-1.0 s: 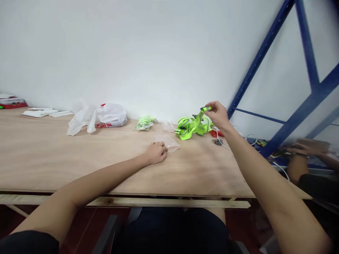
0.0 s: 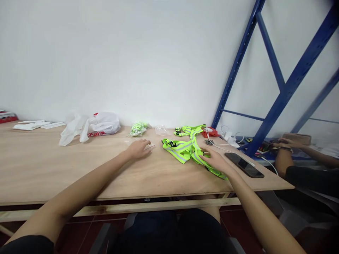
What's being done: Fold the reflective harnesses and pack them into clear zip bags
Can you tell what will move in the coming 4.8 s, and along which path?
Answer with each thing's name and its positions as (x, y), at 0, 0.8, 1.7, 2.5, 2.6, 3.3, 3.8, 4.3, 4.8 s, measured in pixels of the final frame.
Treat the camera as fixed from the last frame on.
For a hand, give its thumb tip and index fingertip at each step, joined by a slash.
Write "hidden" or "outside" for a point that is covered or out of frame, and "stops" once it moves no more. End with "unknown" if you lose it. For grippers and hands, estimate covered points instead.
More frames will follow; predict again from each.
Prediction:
neon green reflective harness: (191, 151) (188, 155) (191, 162) (185, 156) (186, 155) (189, 154) (170, 157) (154, 166) (154, 165)
left hand: (151, 150)/(148, 147) (172, 157)/(171, 157) (168, 158)/(170, 151) (154, 131)/(155, 132) (150, 127)/(152, 128) (152, 136)/(155, 140) (100, 133)/(106, 136) (86, 154)/(85, 153) (135, 145)/(129, 148)
right hand: (199, 155)/(198, 147) (210, 166)/(204, 164) (188, 174)/(184, 168) (193, 172)/(192, 169) (194, 171)/(193, 167) (195, 169)/(194, 166) (197, 171)/(195, 164) (200, 168)/(196, 166) (196, 168)/(193, 160)

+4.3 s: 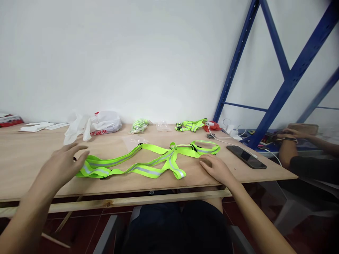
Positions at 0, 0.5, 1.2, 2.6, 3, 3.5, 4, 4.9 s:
neon green reflective harness: (156, 161) (157, 160) (163, 163) (165, 162) (166, 160) (164, 151) (164, 160) (164, 136)
clear zip bag with red seal: (134, 142) (135, 140) hidden (159, 133) stops
left hand: (89, 151)/(88, 151) (137, 142)/(131, 144) unknown
right hand: (201, 161)/(198, 160) (198, 162)/(195, 153) (203, 161)/(200, 163) (204, 161)/(205, 165) (203, 161)/(203, 163) (203, 160)/(202, 160) (181, 157)/(175, 147) (215, 119)/(220, 115)

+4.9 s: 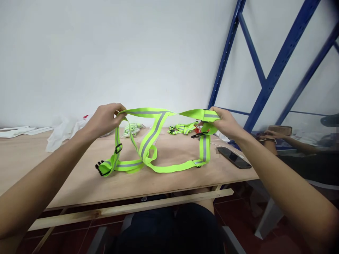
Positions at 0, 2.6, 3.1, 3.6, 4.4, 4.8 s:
neon green reflective harness: (156, 140) (150, 144) (151, 148) (147, 161) stops
left hand: (126, 115)/(126, 116) (100, 110)/(85, 113) (87, 143)/(89, 141) unknown
right hand: (204, 123)/(208, 119) (217, 120)/(235, 122) (217, 141)/(219, 142) (198, 169)/(195, 158) (218, 167)/(215, 164) unknown

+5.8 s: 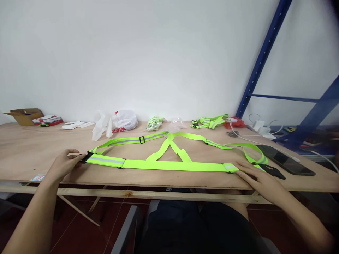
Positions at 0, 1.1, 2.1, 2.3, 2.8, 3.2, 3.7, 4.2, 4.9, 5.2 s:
left hand: (89, 152)/(81, 153) (144, 140)/(143, 136) (217, 165)/(219, 160) (250, 197)/(249, 175) (246, 201)/(250, 184) (249, 196)/(249, 178) (245, 199)/(234, 171) (216, 196)/(220, 187) (200, 164)/(200, 159) (194, 168)/(193, 164)
right hand: (236, 170)/(232, 164) (237, 172)/(231, 165) (275, 164)/(286, 173) (270, 165)/(283, 177) (260, 166)/(271, 162) (266, 159)/(267, 158) (239, 148)/(233, 143) (203, 171)/(198, 166) (233, 171)/(225, 159) (233, 173)/(228, 162)

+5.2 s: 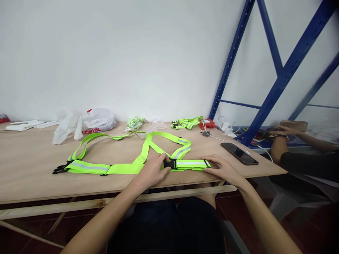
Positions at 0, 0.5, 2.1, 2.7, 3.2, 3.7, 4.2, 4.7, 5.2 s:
neon green reflective harness: (145, 154) (145, 153) (147, 155) (143, 155) (146, 155) (146, 156) (157, 154) stops
left hand: (169, 167)/(169, 163) (171, 174)/(172, 164) (173, 177)/(174, 168) (72, 159)/(67, 155) (75, 163)/(65, 165) (71, 153)/(64, 150) (154, 161)/(162, 160) (152, 174)/(155, 167) (154, 170)/(156, 158)

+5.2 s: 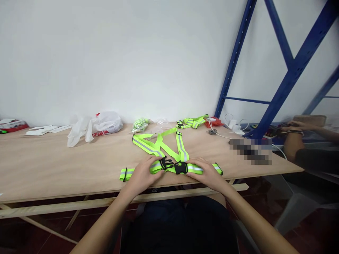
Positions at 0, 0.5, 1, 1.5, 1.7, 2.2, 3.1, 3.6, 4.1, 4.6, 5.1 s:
left hand: (163, 169)/(164, 158) (168, 166)/(170, 155) (168, 166)/(170, 156) (168, 167)/(170, 157) (168, 168)/(171, 158) (170, 169)/(172, 162) (168, 165)/(168, 158) (168, 166)/(169, 159) (168, 166)/(168, 158) (168, 166)/(166, 162) (167, 165)/(166, 162)
right hand: (188, 171)/(185, 163) (192, 165)/(190, 157) (193, 166)/(191, 157) (193, 166)/(191, 157) (193, 166)/(191, 158) (188, 171)/(186, 163) (192, 167)/(190, 160) (193, 167)/(191, 160) (191, 168)/(190, 160) (191, 169)/(189, 161) (189, 172)/(187, 164)

